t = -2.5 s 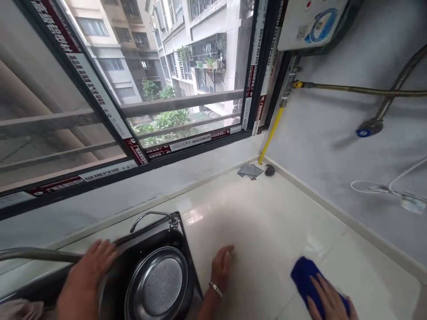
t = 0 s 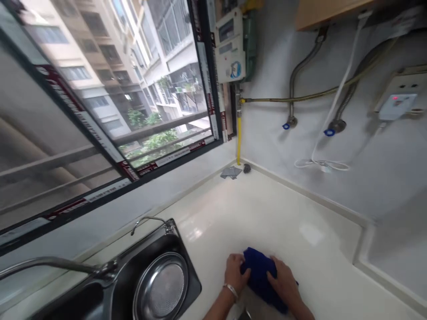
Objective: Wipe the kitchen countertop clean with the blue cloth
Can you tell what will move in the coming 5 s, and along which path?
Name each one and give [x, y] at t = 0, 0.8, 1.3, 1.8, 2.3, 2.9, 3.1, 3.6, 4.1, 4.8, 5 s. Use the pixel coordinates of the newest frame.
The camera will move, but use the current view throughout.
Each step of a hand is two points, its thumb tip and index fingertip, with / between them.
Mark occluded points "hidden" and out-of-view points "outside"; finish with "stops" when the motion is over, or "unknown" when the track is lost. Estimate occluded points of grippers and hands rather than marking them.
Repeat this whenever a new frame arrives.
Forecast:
blue cloth: [262, 276] [257, 287] [250, 252] [241, 262] [232, 226] [246, 248] [244, 250] [240, 266] [243, 240] [234, 255] [236, 238]
left hand: [248, 274]/[246, 266] [247, 286]/[242, 282] [235, 247]/[234, 248] [214, 247]/[213, 253] [198, 227]/[196, 231] [225, 260]/[222, 256] [219, 254]/[218, 252] [209, 269]/[210, 270] [209, 221]/[209, 216] [210, 269]/[214, 269] [209, 233]/[204, 224]

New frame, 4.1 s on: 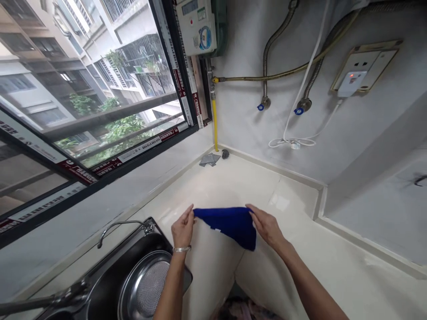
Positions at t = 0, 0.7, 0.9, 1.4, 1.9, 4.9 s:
blue cloth: [228, 224] [221, 239] [221, 223] [219, 222] [233, 219] [198, 205]
left hand: [192, 213]/[191, 208] [198, 259]/[202, 258] [194, 224]/[187, 216] [203, 229]/[193, 223] [235, 240]/[237, 224] unknown
right hand: [252, 217]/[244, 209] [256, 260]/[245, 253] [249, 219]/[245, 211] [234, 224]/[239, 213] [244, 218]/[243, 212] [198, 208]/[197, 199]

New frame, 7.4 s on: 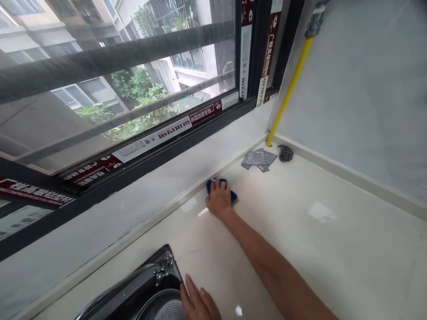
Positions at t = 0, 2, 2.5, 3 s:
blue cloth: [220, 189] hidden hidden outside

